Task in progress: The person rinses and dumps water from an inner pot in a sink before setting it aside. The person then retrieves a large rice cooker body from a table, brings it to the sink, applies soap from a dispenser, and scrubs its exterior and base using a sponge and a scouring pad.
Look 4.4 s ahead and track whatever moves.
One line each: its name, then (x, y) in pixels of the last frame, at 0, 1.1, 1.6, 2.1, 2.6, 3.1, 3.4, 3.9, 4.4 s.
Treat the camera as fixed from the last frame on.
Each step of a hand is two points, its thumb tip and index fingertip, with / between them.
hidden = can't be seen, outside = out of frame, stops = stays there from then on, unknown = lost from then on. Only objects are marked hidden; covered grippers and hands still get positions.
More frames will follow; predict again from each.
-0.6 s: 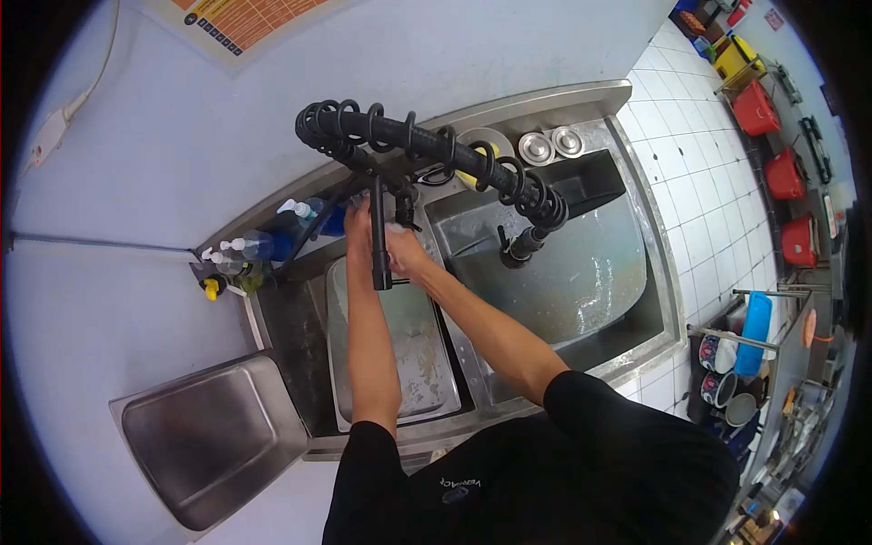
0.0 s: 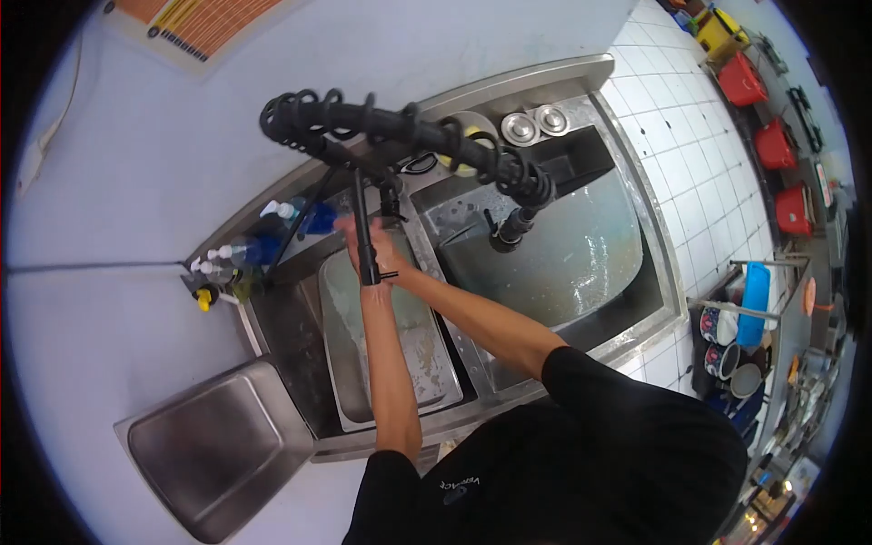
left hand: (346, 227)/(360, 215) (345, 229)/(348, 215) (350, 227)/(350, 213) (353, 228)/(352, 215) (354, 227)/(352, 215) (355, 217)/(353, 207) (354, 211)/(353, 201) (355, 224)/(335, 216) (363, 226)/(350, 223)
right hand: (340, 249)/(336, 227) (350, 223)/(358, 200) (365, 232)/(350, 220) (400, 220)/(386, 196) (372, 219)/(364, 235) (364, 233)/(363, 240) (390, 237)/(388, 252) (406, 277)/(400, 274) (412, 296)/(406, 287)

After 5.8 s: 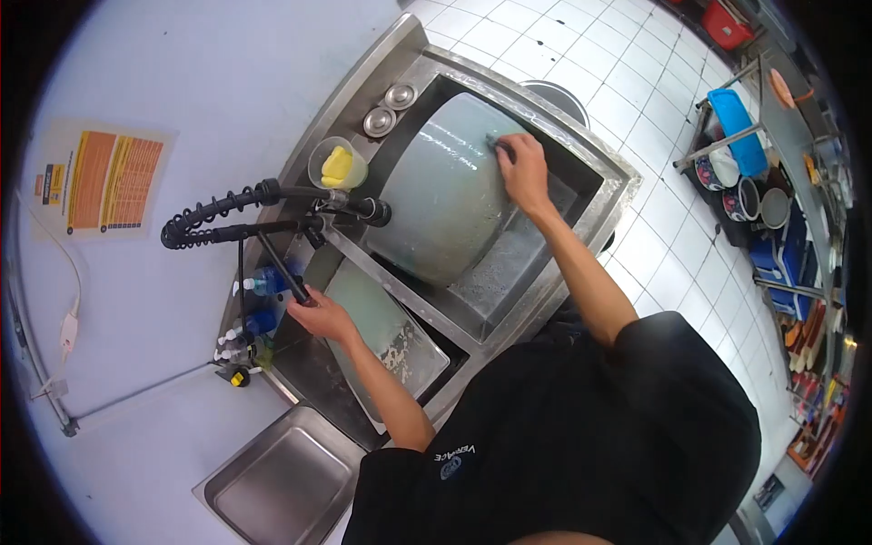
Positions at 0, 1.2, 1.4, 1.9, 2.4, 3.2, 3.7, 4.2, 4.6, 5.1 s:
large grey-blue rice cooker body: (443, 188) (452, 178) (446, 177) (448, 176) (445, 175) (435, 171) (431, 171) (430, 168) (427, 168) (420, 171)
small grey scouring pad: (499, 144) (556, 150) (516, 223) (548, 165) (523, 215) (525, 174) (530, 156) (523, 158) (513, 172) (528, 145)
left hand: (307, 285)/(298, 295) (436, 146)/(405, 149) (419, 144)/(396, 164) (416, 142)/(405, 169) (410, 146)/(400, 153) (396, 147)/(385, 154) (388, 146)/(379, 153) (387, 141)/(383, 153) (384, 140)/(380, 150) (371, 154)/(370, 165)
right hand: (496, 157)/(495, 147) (537, 160)/(543, 164) (515, 221)/(520, 221) (540, 175)/(541, 176) (525, 203)/(521, 205) (526, 173)/(522, 175) (526, 173)/(523, 165) (524, 181)/(519, 164) (519, 185)/(513, 171) (524, 144)/(524, 147)

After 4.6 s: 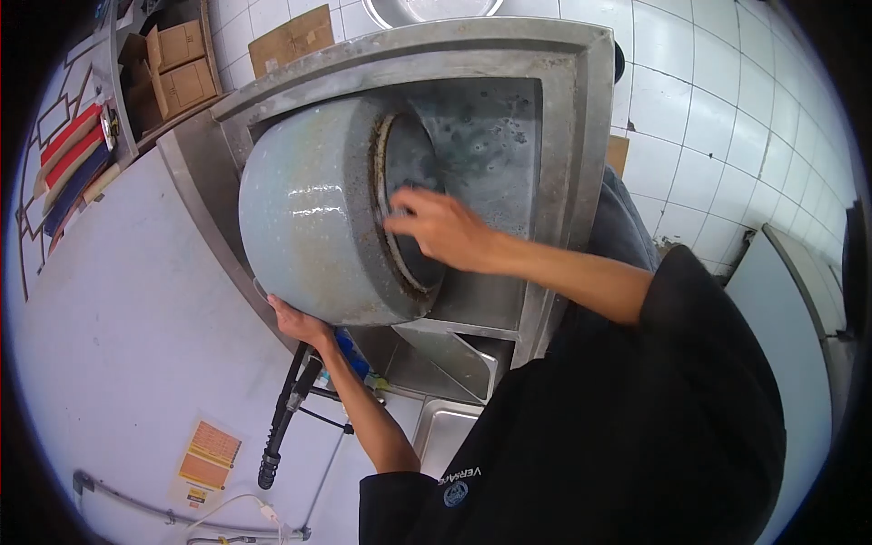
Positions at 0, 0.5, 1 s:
small grey scouring pad: (392, 215) (381, 144) (379, 190)
right hand: (414, 219)/(390, 217) (374, 156)/(381, 150) (375, 178)/(383, 175)

